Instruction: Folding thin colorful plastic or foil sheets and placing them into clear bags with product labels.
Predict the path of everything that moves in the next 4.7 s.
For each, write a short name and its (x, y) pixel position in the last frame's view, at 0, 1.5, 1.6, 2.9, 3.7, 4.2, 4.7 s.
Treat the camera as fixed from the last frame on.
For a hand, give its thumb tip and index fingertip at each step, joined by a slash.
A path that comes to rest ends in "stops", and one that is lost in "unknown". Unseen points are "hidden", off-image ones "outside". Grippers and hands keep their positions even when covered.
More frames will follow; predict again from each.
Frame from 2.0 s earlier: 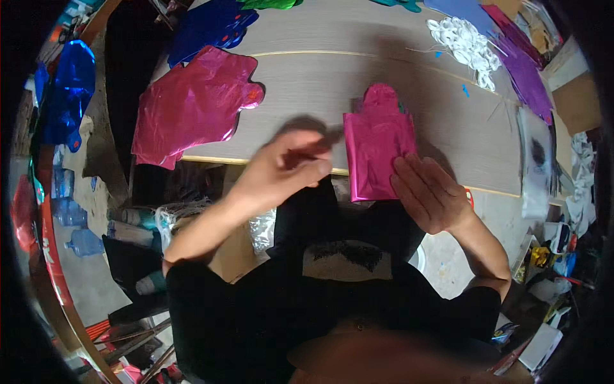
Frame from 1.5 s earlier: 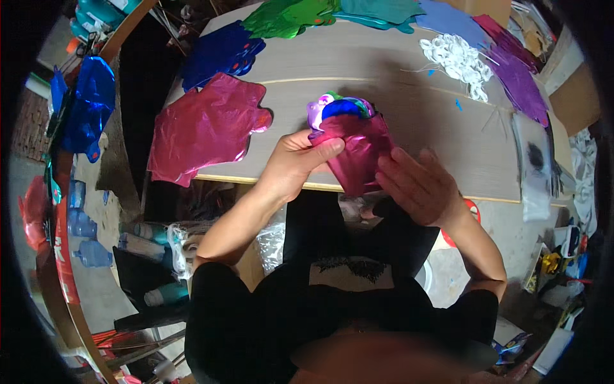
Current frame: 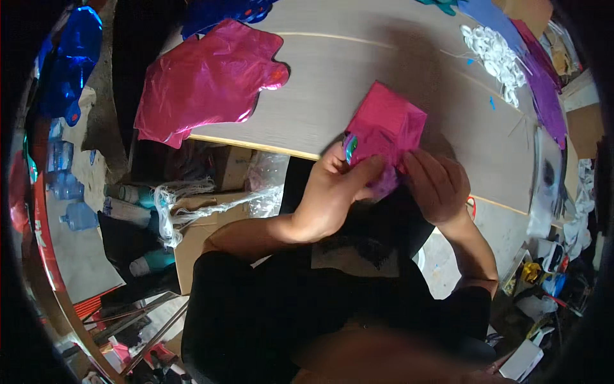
folded pink foil balloon bundle: (386, 132) (409, 150) (411, 150) (423, 74) (423, 72) (420, 83) (426, 92)
left hand: (375, 159)/(380, 146) (365, 166)/(381, 149) (367, 162)/(382, 142) (400, 65)/(408, 43) (387, 66)/(397, 53) (390, 73)/(400, 56) (396, 80)/(406, 64)
right hand: (413, 177)/(407, 157) (433, 183)/(437, 172) (437, 178)/(444, 166) (457, 84)/(456, 69) (453, 97)/(447, 83) (449, 103)/(460, 80) (457, 94)/(482, 73)

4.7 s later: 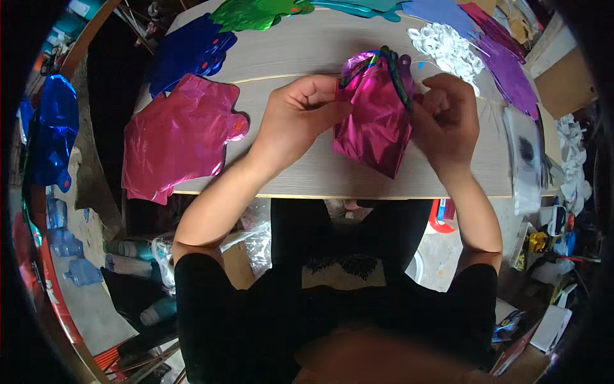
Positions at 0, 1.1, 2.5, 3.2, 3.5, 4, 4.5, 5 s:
folded pink foil balloon bundle: (374, 113) (374, 109) (369, 173) (375, 156) (375, 157) (375, 158) (382, 157) (375, 156)
left hand: (344, 108)/(350, 90) (345, 107)/(347, 90) (328, 203)/(339, 191) (349, 188)/(343, 182) (347, 186)/(336, 186) (350, 188)/(337, 185) (343, 208)/(373, 183) (350, 205)/(368, 188)
right hand: (406, 106)/(427, 78) (408, 108)/(412, 95) (406, 203)/(399, 192) (399, 188)/(413, 190) (398, 181)/(412, 188) (401, 182)/(408, 194) (402, 190)/(410, 196) (389, 208)/(390, 192)

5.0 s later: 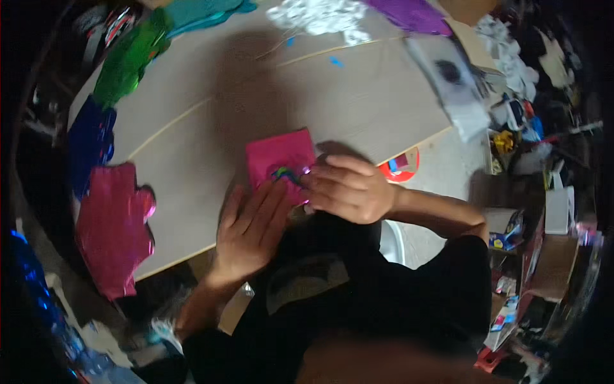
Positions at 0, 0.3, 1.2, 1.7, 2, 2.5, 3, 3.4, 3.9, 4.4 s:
folded pink foil balloon bundle: (281, 163) (281, 163) (289, 167) (237, 158) (142, 192) (143, 187) (140, 191) (160, 173) (231, 142) (264, 134)
cardboard backing card with blue barcode header: hidden hidden (469, 41) (440, 42) (227, 168) (260, 176) stops
small white ribbon coil: hidden hidden hidden hidden hidden (367, 36) (357, 38) (244, 169) hidden hidden
left hand: (281, 221)/(288, 198) (285, 213)/(287, 197) (282, 206)/(287, 188) (230, 201)/(225, 188) (131, 222)/(133, 211) (130, 220)/(130, 208) (125, 223)/(126, 211) (139, 205)/(134, 187) (193, 170)/(201, 154) (227, 158)/(235, 140)
right hand: (321, 205)/(312, 192) (326, 204)/(308, 191) (480, 71)/(481, 66) (429, 86)/(422, 72) (219, 157)/(219, 147) (379, 39)/(379, 33) (372, 47)/(368, 45) (268, 159)/(278, 155) (281, 111)/(261, 101) (272, 124)/(257, 115)

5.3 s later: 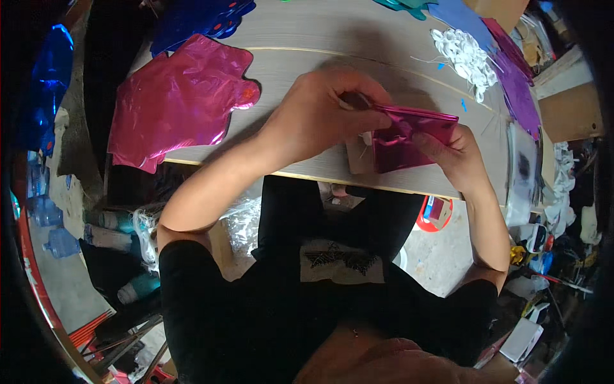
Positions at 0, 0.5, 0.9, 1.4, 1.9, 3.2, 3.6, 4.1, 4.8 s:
folded pink foil balloon bundle: (411, 138) (404, 128) (391, 130) (388, 128) (393, 126) (356, 173) (359, 173) (319, 91) (326, 95)
cardboard backing card with blue barcode header: (363, 156) (363, 156) (355, 150) (367, 156) (376, 155) (352, 172) (354, 175) (377, 90) (378, 91)
left hand: (381, 118)/(382, 108) (373, 98)/(374, 77) (328, 143)/(342, 132) (351, 139)/(362, 130) (364, 140)/(371, 134) (343, 182)/(350, 191) (325, 179)/(330, 189) (283, 102)/(282, 128) (292, 105)/(298, 119)
right hand: (412, 137)/(402, 124) (412, 119)/(399, 106) (396, 120)/(387, 110) (381, 124)/(378, 107) (391, 139)/(406, 94) (355, 207)/(359, 155) (367, 206)/(375, 143) (542, 190)/(551, 178) (512, 176)/(520, 161)

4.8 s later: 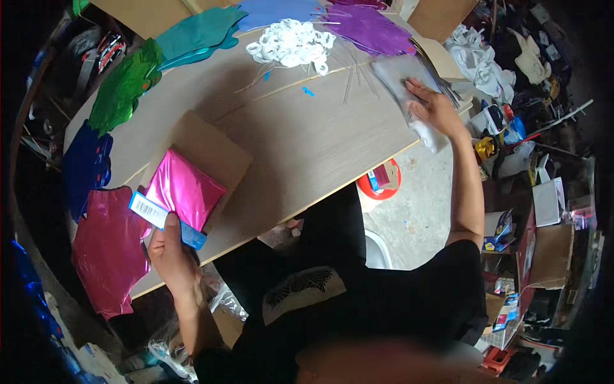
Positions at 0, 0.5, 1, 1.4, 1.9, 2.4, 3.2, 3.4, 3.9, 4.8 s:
folded pink foil balloon bundle: (184, 189) (165, 188) (159, 214) (185, 220) (175, 218) (185, 220) (178, 209) (184, 208) stops
cardboard backing card with blue barcode header: (200, 168) (178, 167) (171, 197) (199, 210) (189, 209) (198, 210) (190, 200) (198, 201) stops
clear plastic bag: (408, 91) (326, 136) (274, 166) (278, 177) (272, 182) (281, 188) (268, 183) (270, 190) (264, 197) (270, 199)
left hand: (168, 216)/(178, 223) (151, 217)/(163, 223) (146, 242)/(155, 245) (167, 235)/(173, 235) (161, 233)/(166, 235) (169, 235)/(177, 240) (160, 227)/(168, 232) (165, 220)/(169, 225) (164, 208)/(166, 217) (160, 210)/(162, 215)
right hand: (409, 104)/(408, 84) (311, 108)/(331, 114) (299, 187)/(273, 169) (271, 186)/(238, 184) (261, 191)/(240, 190) (258, 187)/(247, 189) (238, 190)/(233, 185) (241, 189)/(229, 187) (231, 183)/(215, 186) (248, 182)/(230, 139)

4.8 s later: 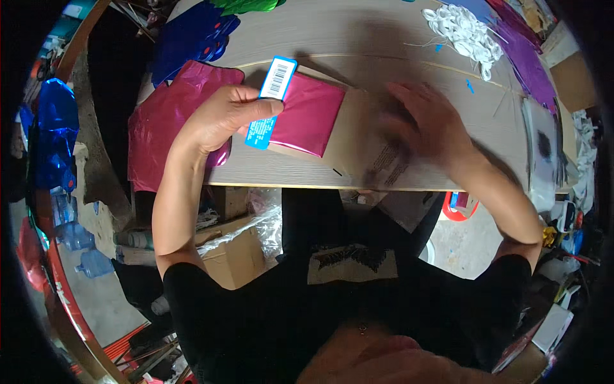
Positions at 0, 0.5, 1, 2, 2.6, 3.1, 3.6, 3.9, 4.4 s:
folded pink foil balloon bundle: (307, 114) (305, 116) (298, 110) (307, 116) (310, 115) (320, 120) (323, 123) (317, 119) (321, 126)
cardboard backing card with blue barcode header: (328, 123) (327, 127) (322, 121) (332, 127) (334, 123) (341, 138) (344, 141) (338, 132) (343, 132)
clear plastic bag: (398, 161) (393, 162) (392, 163) (396, 158) (399, 152) (405, 156) (408, 160) (406, 155) (391, 151)
left hand: (279, 107)/(275, 113) (279, 108)/(274, 117) (273, 99)/(266, 107) (288, 110)/(277, 121) (292, 109)/(286, 116) (303, 108)/(294, 114) (308, 109)/(296, 119) (300, 107)/(292, 117) (295, 126)/(292, 139)
right hand: (386, 133)/(390, 82) (379, 193)/(386, 112) (377, 191)/(368, 109) (383, 164)/(371, 86) (392, 146)/(368, 104) (381, 118)/(373, 108) (376, 136)/(372, 127) (369, 131)/(359, 114) (366, 171)/(361, 78)

